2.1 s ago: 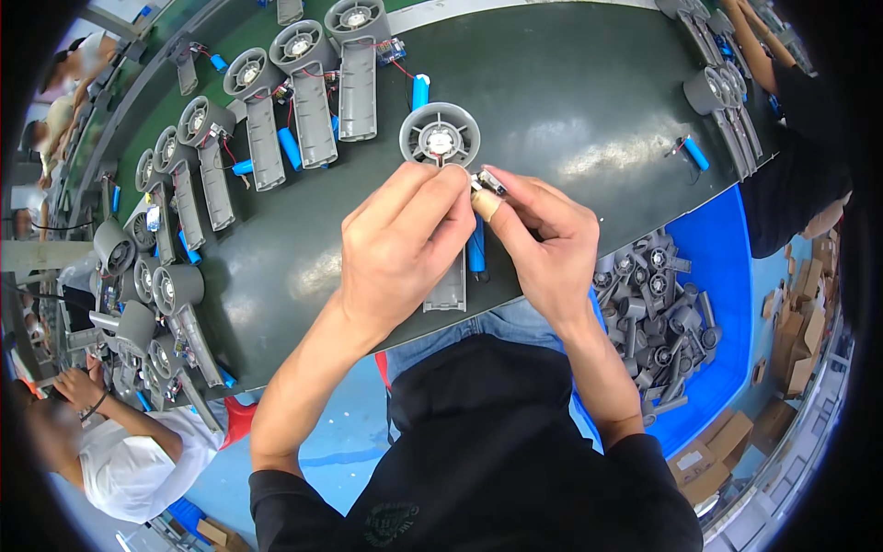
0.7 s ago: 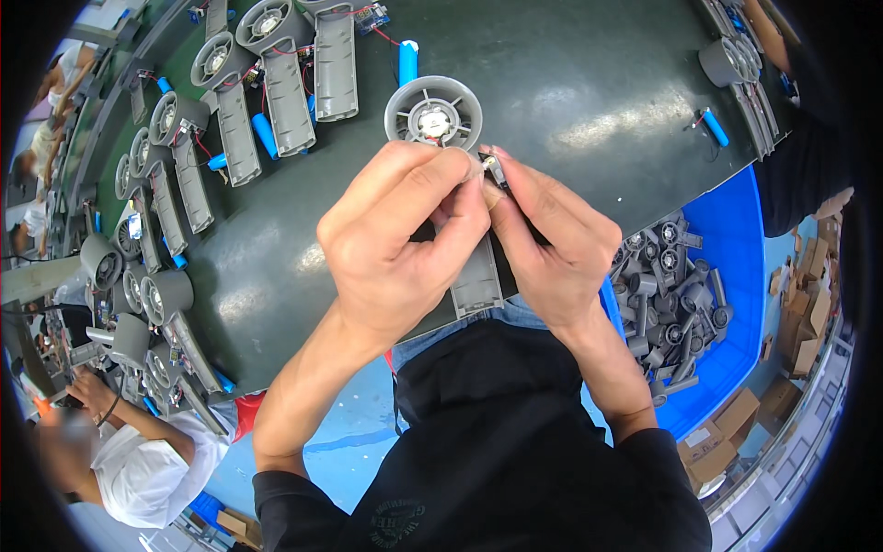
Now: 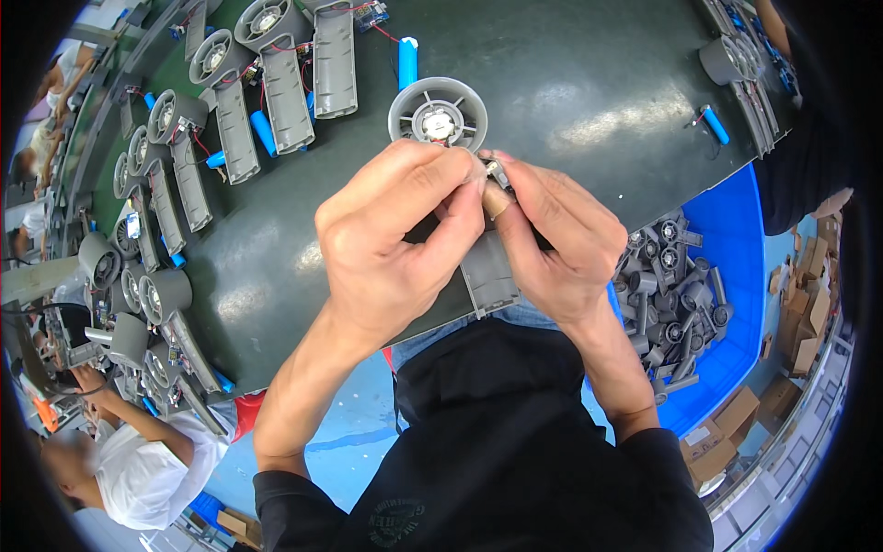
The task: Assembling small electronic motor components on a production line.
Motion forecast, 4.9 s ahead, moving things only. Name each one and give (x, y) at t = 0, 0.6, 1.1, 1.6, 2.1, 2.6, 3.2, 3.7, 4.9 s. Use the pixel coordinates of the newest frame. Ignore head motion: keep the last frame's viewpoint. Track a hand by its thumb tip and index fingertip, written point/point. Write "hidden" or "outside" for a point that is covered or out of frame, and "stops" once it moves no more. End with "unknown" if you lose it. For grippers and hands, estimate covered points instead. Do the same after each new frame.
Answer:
gray fan housing with motor: (440, 130) (440, 134) (462, 182) outside outside hidden hidden hidden hidden
circuit board with blue battery: (497, 174) (495, 181) (518, 164) hidden hidden hidden hidden hidden hidden
left hand: (464, 187)/(470, 163) (464, 191)/(468, 168) (462, 177)/(443, 76) outside outside (566, 2)/outside (573, 8)/outside (576, 5)/outside outside
right hand: (497, 188)/(496, 155) (494, 195)/(494, 162) (517, 180)/(509, 150) outside outside (734, 29)/(736, 24) (719, 41)/(726, 29) (721, 56)/(727, 16) unknown

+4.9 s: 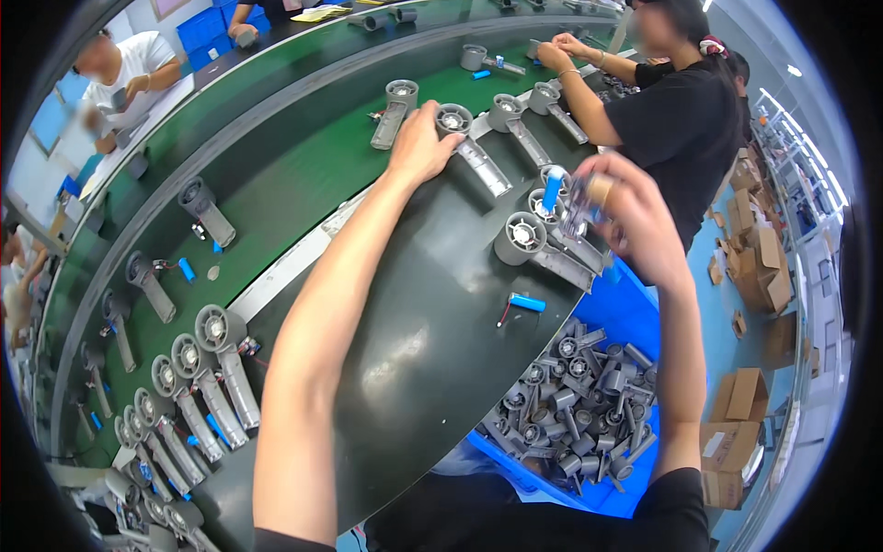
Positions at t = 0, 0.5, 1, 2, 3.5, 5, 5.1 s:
gray fan housing with motor: (469, 145) (318, 412) (312, 416) (312, 416) (312, 416) hidden (309, 427)
circuit board with blue battery: (577, 214) (407, 383) (411, 390) (362, 425) (355, 429) stops
circuit board with blue battery: (557, 193) (416, 325) stops
circuit board with blue battery: (582, 204) (413, 338) (424, 336) stops
circuit board with blue battery: (586, 228) (443, 384) (425, 394) stops
left hand: (461, 137)/(437, 108) (303, 403)/(261, 348) (304, 468)/(309, 459) (332, 435)/(329, 430) (339, 442)/(334, 437) unknown
right hand: (605, 189)/(578, 182) (409, 333)/(420, 300) (449, 399)/(425, 392) (372, 424)/(353, 409) (364, 435)/(349, 411) (359, 442)/(347, 421) (359, 443)/(347, 421)

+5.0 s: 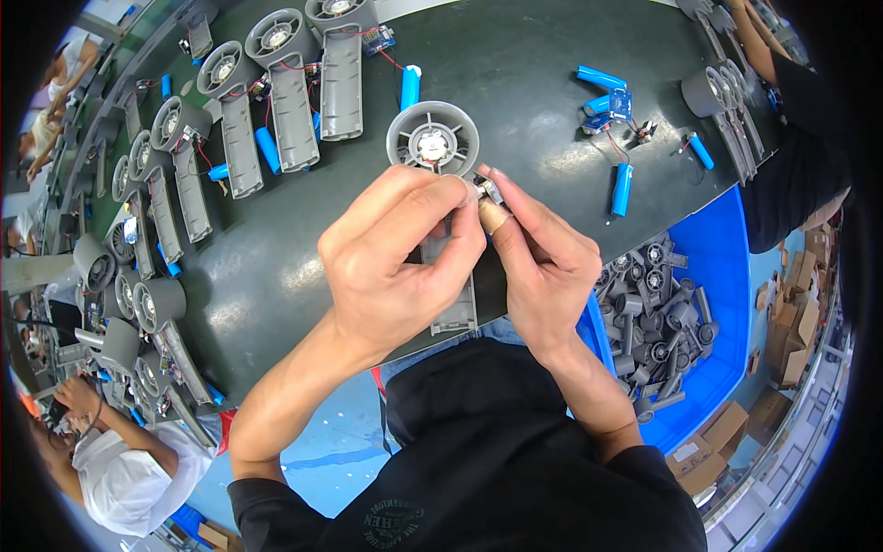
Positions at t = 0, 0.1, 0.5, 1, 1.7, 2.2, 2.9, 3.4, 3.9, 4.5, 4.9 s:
gray fan housing with motor: hidden (434, 155) (435, 159) (435, 159) (436, 159) (437, 162) (439, 167) (439, 166) (449, 211) outside outside
circuit board with blue battery: (488, 189) (488, 189) (494, 192) (491, 194) (491, 194) (490, 197) (490, 211) (490, 215) (499, 207) outside outside
right hand: (485, 215)/(490, 171) (484, 216)/(491, 169) (488, 219)/(494, 176) (489, 218)/(496, 174) (488, 219)/(494, 177) (485, 219)/(494, 182) (489, 226)/(492, 194) (484, 227)/(491, 196) (500, 223)/(501, 184) outside outside

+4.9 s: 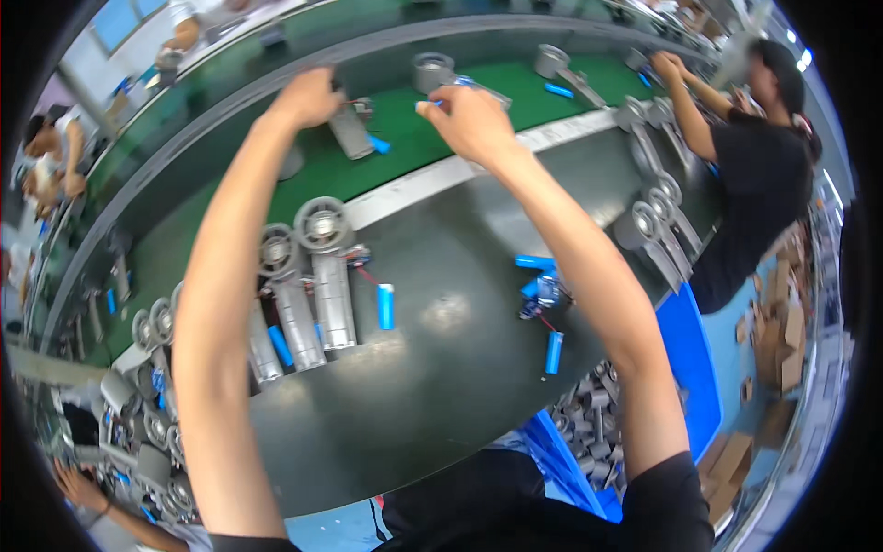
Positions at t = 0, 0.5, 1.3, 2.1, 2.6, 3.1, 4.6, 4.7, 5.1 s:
gray fan housing with motor: (345, 124) (309, 123) stops
gray fan housing with motor: (647, 237) (644, 235) (468, 331) (433, 376) (453, 357) (430, 338) (424, 355) stops
circuit board with blue battery: (541, 272) (537, 270) (400, 380) (466, 418) (524, 371) (526, 398) (464, 364) stops
left hand: (339, 95)/(334, 72) (504, 262)/(512, 241) (369, 366)/(359, 348) (426, 421)/(436, 407) (463, 379)/(461, 362) (447, 372)/(451, 363) (446, 379)/(451, 377) stops
right hand: (421, 108)/(439, 103) (646, 266)/(662, 248) (474, 365)/(500, 347) (489, 372)/(470, 339) (531, 352)/(520, 340) (552, 374)/(539, 358) (469, 382)/(471, 353) stops

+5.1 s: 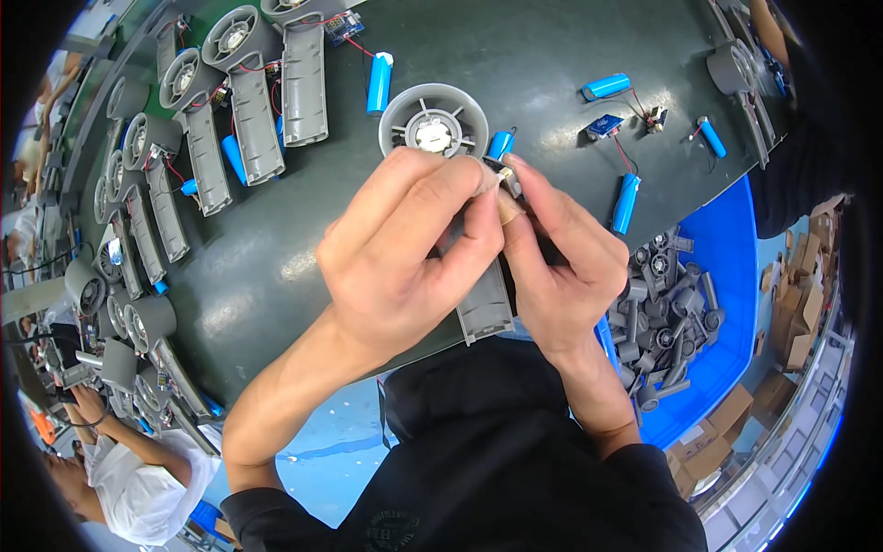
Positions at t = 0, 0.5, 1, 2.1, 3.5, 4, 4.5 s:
gray fan housing with motor: (439, 141) (439, 142) (441, 147) outside outside stops
circuit board with blue battery: (504, 166) (503, 167) (501, 165) outside outside stops
gray fan housing with motor: (740, 84) (740, 84) (740, 84) (740, 84) (746, 83) (468, 119) (483, 153)
circuit board with blue battery: (621, 95) (621, 95) (621, 95) hidden (587, 87) (341, 183) (523, 217)
left hand: (475, 191)/(476, 174) (474, 197)/(480, 176) (480, 201)/(492, 181) outside (563, 97)/(554, 69) (351, 200)/(303, 155) (472, 248)/(465, 205)
right hand: (502, 210)/(511, 158) (498, 208)/(509, 162) (502, 210)/(511, 169) outside (741, 125)/(738, 131) (482, 200)/(530, 167) (529, 243)/(567, 157)

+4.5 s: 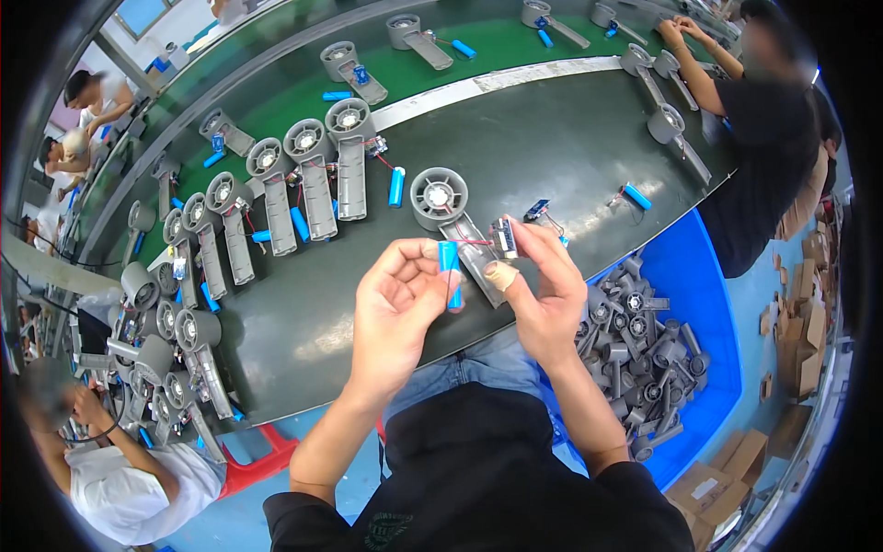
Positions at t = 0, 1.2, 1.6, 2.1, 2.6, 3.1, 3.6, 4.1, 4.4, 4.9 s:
gray fan housing with motor: (453, 224) (445, 207) (444, 206) (444, 206) (440, 209) stops
circuit board with blue battery: (472, 253) (509, 252) (484, 239) stops
left hand: (448, 275)/(444, 253) (463, 260)/(475, 243) (460, 245)/(464, 233) (461, 246)/(463, 235) (459, 250)/(463, 239) (455, 252)/(461, 235) stops
right hand: (484, 277)/(501, 223) (508, 257)/(501, 235) (485, 258)/(487, 231) (482, 259)/(483, 227) (478, 262)/(477, 226) (478, 261)/(479, 229) stops

